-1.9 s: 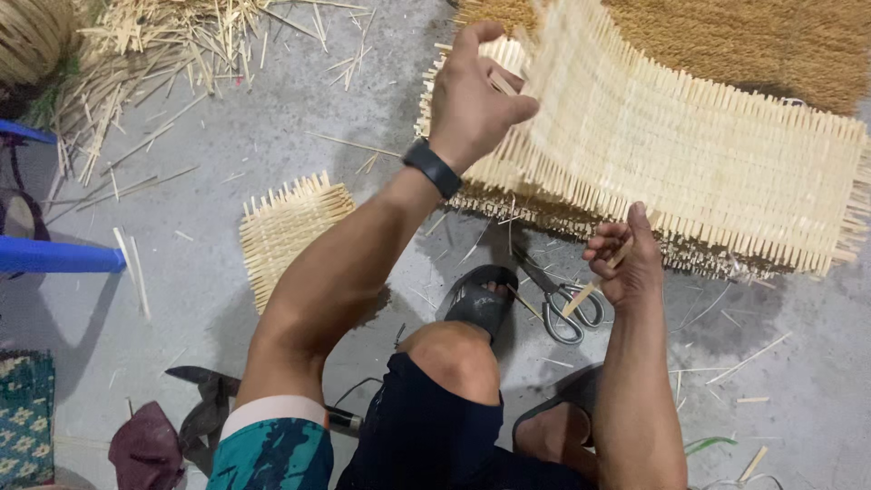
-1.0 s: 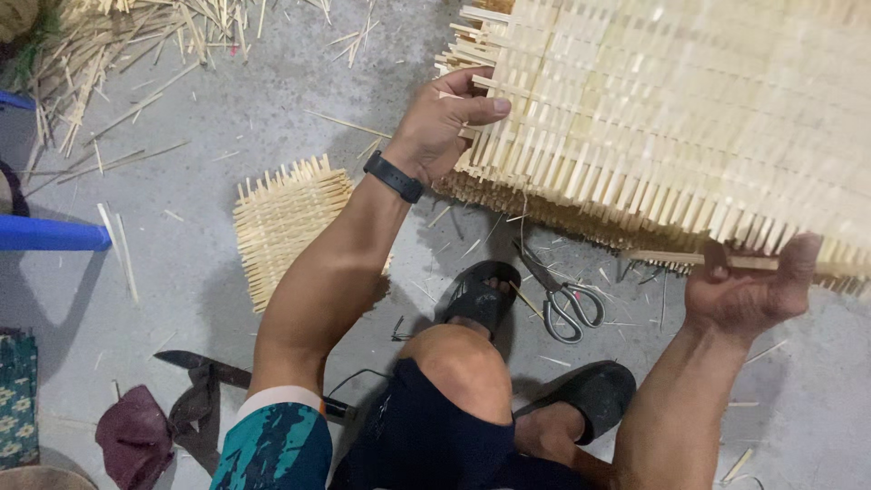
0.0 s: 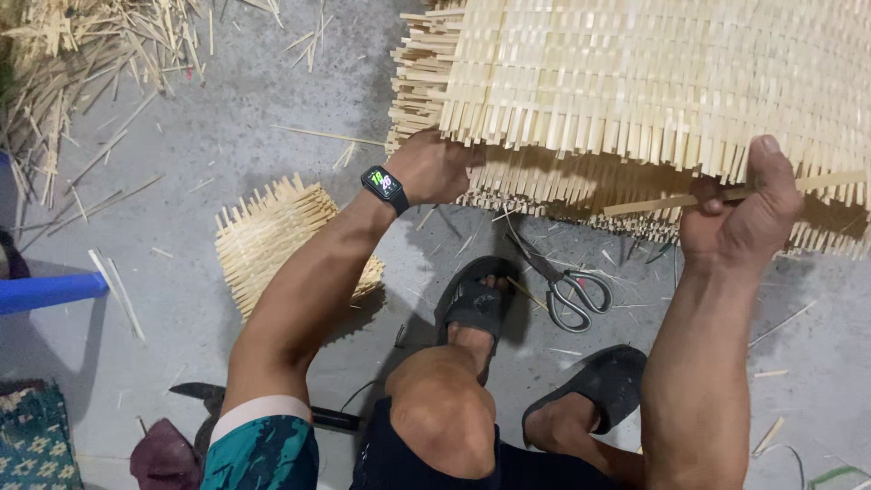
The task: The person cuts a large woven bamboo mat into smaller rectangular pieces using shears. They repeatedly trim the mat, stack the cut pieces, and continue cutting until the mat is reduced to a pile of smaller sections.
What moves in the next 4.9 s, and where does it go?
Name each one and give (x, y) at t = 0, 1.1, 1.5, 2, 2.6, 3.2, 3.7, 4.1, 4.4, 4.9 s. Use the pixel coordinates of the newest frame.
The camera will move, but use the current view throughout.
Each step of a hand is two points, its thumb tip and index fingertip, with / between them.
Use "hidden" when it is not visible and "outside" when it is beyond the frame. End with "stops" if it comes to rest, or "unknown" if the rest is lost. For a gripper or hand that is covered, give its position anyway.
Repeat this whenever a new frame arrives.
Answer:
long woven bamboo mat: (674, 79) (671, 93) (670, 92) (670, 93) (665, 83) (631, 111) (631, 107) (628, 128) (631, 129) (638, 136)
thin bamboo measuring strip: (728, 195) (722, 199) (723, 198) (723, 197) (732, 204) (630, 217) (640, 234) (628, 234) (626, 238) (622, 244)
left hand: (459, 171)/(480, 158) (470, 178)/(472, 166) (475, 172)/(474, 163) (480, 163)/(480, 153) (466, 180)/(443, 158) (409, 165)/(405, 154) (410, 159)/(406, 144) (407, 154)/(412, 147) (427, 147)/(412, 132) (434, 152)/(430, 135)
right hand: (763, 142)/(756, 148) (748, 148)/(745, 155) (749, 148)/(744, 151) (738, 148)/(742, 162) (760, 156)/(753, 158) (651, 173)/(646, 172) (663, 192)/(658, 199) (638, 194)/(650, 203) (646, 190)/(646, 193) (628, 200)/(647, 210)

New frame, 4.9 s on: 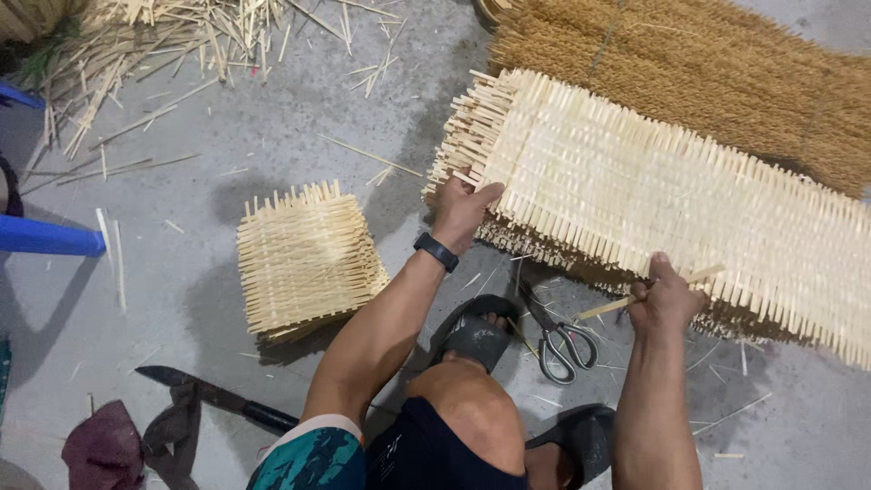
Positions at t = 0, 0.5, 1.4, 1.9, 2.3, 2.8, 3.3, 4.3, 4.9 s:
long woven bamboo mat: (685, 201) (696, 211) (718, 205) (705, 195) (707, 211) (724, 222) (718, 220) (709, 221) (709, 221)
large metal shears: (550, 327) (550, 327) (550, 327) (550, 327) (556, 313) (536, 327) (558, 315) (549, 290) (558, 274)
thin bamboo measuring strip: (648, 295) (650, 301) (579, 215) (547, 210) (533, 210) (531, 194) (524, 195) (516, 207) (517, 211)
left hand: (501, 184)/(496, 168) (513, 183)/(493, 200) (508, 219)/(509, 209) (526, 208)/(520, 204) (516, 206)/(514, 203) (520, 188)/(512, 185) (509, 191)/(505, 185) (538, 214)/(534, 212) (535, 221)/(531, 219)
right hand: (659, 257)/(674, 268) (659, 253)/(661, 268) (616, 227)/(617, 221) (580, 215)/(578, 217) (591, 313)/(597, 320) (555, 361)/(564, 344) (568, 335)/(544, 352) (548, 302)/(540, 324) (558, 286)/(552, 303)

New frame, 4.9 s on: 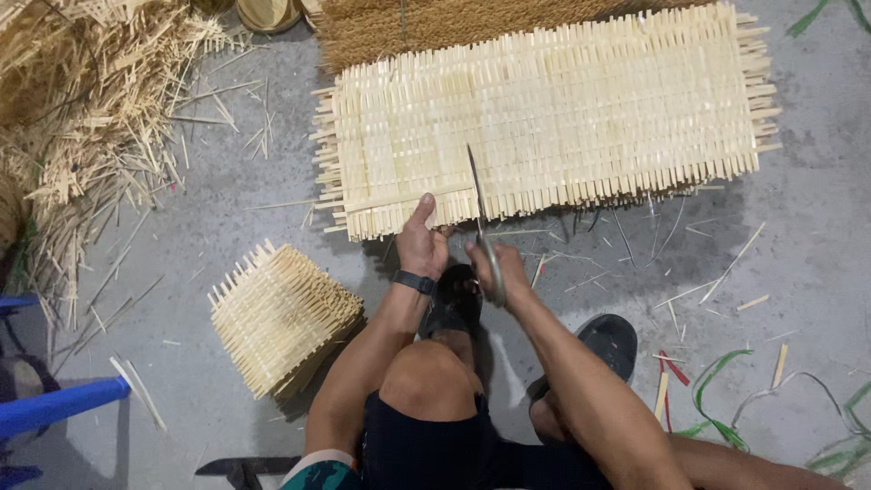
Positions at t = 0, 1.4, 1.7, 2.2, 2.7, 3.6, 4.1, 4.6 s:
long woven bamboo mat: (544, 120) (545, 126) (546, 127) (551, 130) (555, 132) (600, 119) stops
large metal shears: (483, 231) (503, 215) (489, 184) (478, 194) (483, 163) (439, 221) (501, 199) (536, 195)
thin bamboo measuring strip: (411, 199) (410, 201) (413, 202) (411, 207) (415, 207) (419, 233) (459, 163) (505, 145)
small fringed woven bamboo piece: hidden hidden hidden hidden hidden (359, 182) (177, 275) (272, 312)
left hand: (427, 199)/(432, 198) (424, 201)/(429, 197) (428, 202)/(431, 197) (426, 207)/(431, 201) (429, 208)/(432, 199) (408, 251)/(408, 240) (198, 315)/(191, 308) (267, 357)/(222, 363)
right hand: (473, 245)/(480, 262) (499, 231)/(495, 261) (486, 195)/(487, 223) (469, 220)/(479, 219) (473, 175)/(478, 208) (433, 253)/(451, 223) (483, 228)/(494, 214) (512, 216)/(524, 211)

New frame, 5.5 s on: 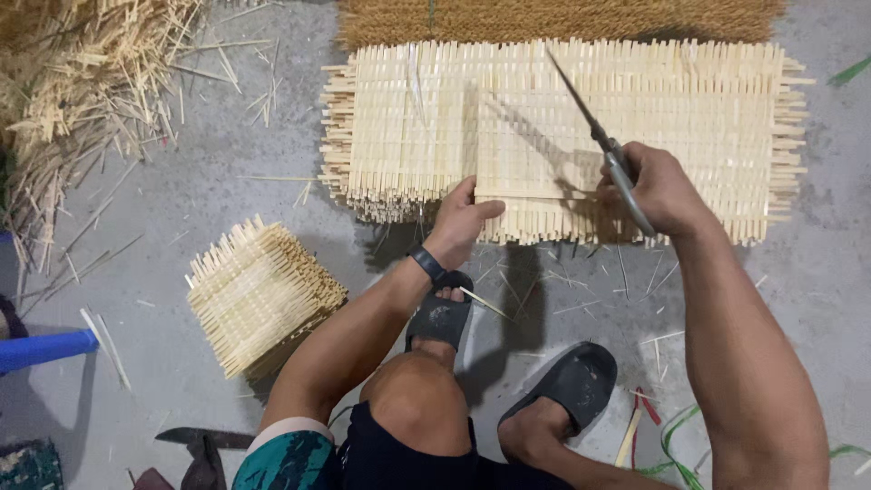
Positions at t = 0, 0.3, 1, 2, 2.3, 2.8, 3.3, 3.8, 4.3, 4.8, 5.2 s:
long woven bamboo mat: (623, 163) (621, 157) (551, 117) (478, 156) (479, 156) (484, 160) (482, 163) (481, 162) (479, 164) (477, 167) (478, 174)
large metal shears: (606, 146) (599, 150) (716, 207) (480, 302) (477, 276) (480, 275) (475, 263) (478, 252) (479, 247) (489, 240) (486, 235)
thin bamboo measuring strip: (542, 199) (539, 198) (458, 169) (404, 199) (405, 198) (409, 206) (390, 208) (395, 209) (397, 212) stops
left hand: (502, 206)/(498, 178) (506, 197)/(496, 172) (388, 163)/(390, 116) (364, 203)/(363, 172) (365, 206)/(364, 173) (380, 208)/(327, 172) (428, 228)/(442, 206) (428, 226)/(445, 208) (428, 230)/(444, 210) stops
right hand: (599, 193)/(606, 178) (595, 192)/(615, 182) (654, 232)/(637, 231) (463, 307)/(470, 312) (461, 284)/(466, 308) (464, 292)/(467, 311) (460, 273)/(464, 293) (463, 272)/(471, 292) (467, 268)/(471, 276) (480, 251)/(479, 268) (480, 257)/(483, 260)

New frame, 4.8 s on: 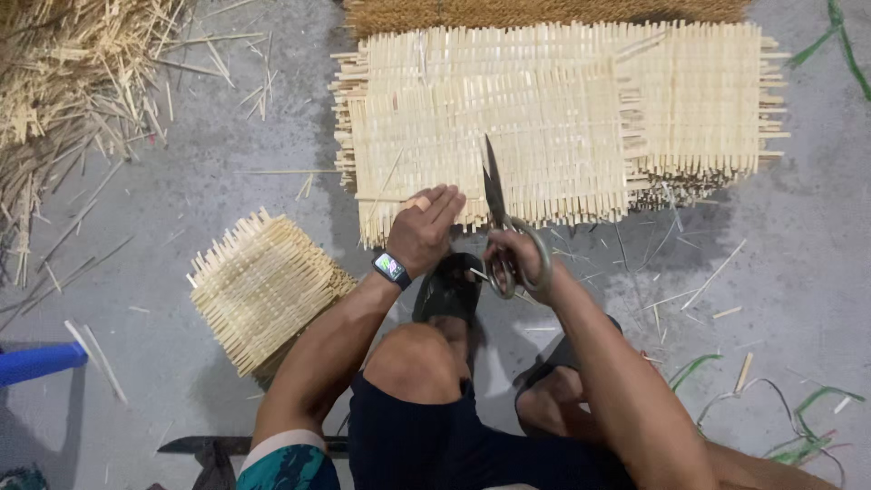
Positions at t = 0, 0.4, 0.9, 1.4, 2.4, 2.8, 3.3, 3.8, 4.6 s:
long woven bamboo mat: (490, 150) (492, 156) (497, 156) (514, 142) (511, 153) (595, 155) (595, 155) (521, 209) (496, 169)
large metal shears: (502, 222) (491, 220) (513, 201) (499, 193) (501, 175) (524, 158) (526, 112) (836, 213) outside
thin bamboo measuring strip: (408, 200) (409, 203) (411, 200) (412, 205) (412, 209) (433, 217) (454, 225) (471, 232) (417, 216)
small rectangular woven bamboo piece: hidden hidden hidden hidden hidden (432, 145) (453, 124) (735, 122) (767, 117)
left hand: (444, 210)/(460, 193) (444, 215)/(460, 196) (443, 209)/(464, 193) (448, 212)/(466, 198) (453, 216)/(468, 197) (432, 210)/(451, 175) (461, 250)/(462, 229) (482, 228)/(459, 200) (437, 161)/(442, 164)
right hand: (495, 233)/(492, 250) (486, 242)/(488, 246) (504, 211)/(499, 240) (492, 214)/(488, 230) (488, 194)/(492, 211) (516, 172)/(495, 196) (501, 147)/(507, 149) (748, 220)/(766, 160) (804, 236)/(817, 158)

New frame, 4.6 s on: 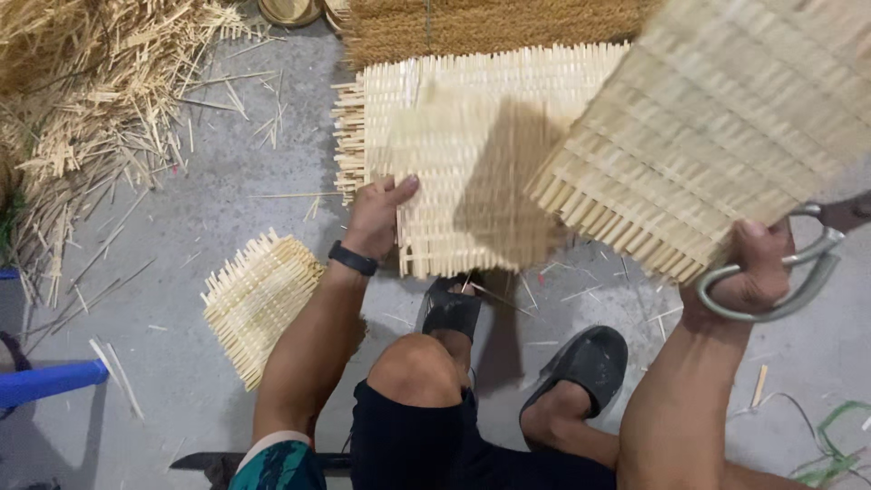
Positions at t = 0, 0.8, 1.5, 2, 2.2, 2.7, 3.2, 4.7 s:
long woven bamboo mat: (476, 184) (474, 108) (387, 123) (454, 140) (444, 139) (246, 257) (276, 299) hidden
large metal shears: (823, 225) (808, 222) (556, 62) (526, 85) (525, 86) (637, 174) (588, 164) (514, 280)
thin bamboo measuring strip: (400, 231) (398, 204) (406, 200) (411, 198) (389, 222) (299, 351) (345, 358) (451, 242)
small rectangular woven bamboo piece: (708, 122) (691, 113) (461, 99) (454, 123) (433, 125) (245, 264) (274, 303) (266, 302)
left hand: (415, 178)/(422, 180) (419, 113)/(404, 135) (395, 146)/(401, 163) (417, 152)/(401, 161) (396, 152)/(388, 157) (265, 319)/(264, 321) (306, 335)/(309, 340) (439, 189)/(465, 185)
right hand: (751, 235)/(761, 160) (737, 221)/(744, 145) (528, 109)/(537, 109) (512, 124)/(519, 125) (515, 114)/(530, 118) (612, 161)/(617, 156) (560, 177)/(565, 183) (462, 246)/(457, 248)

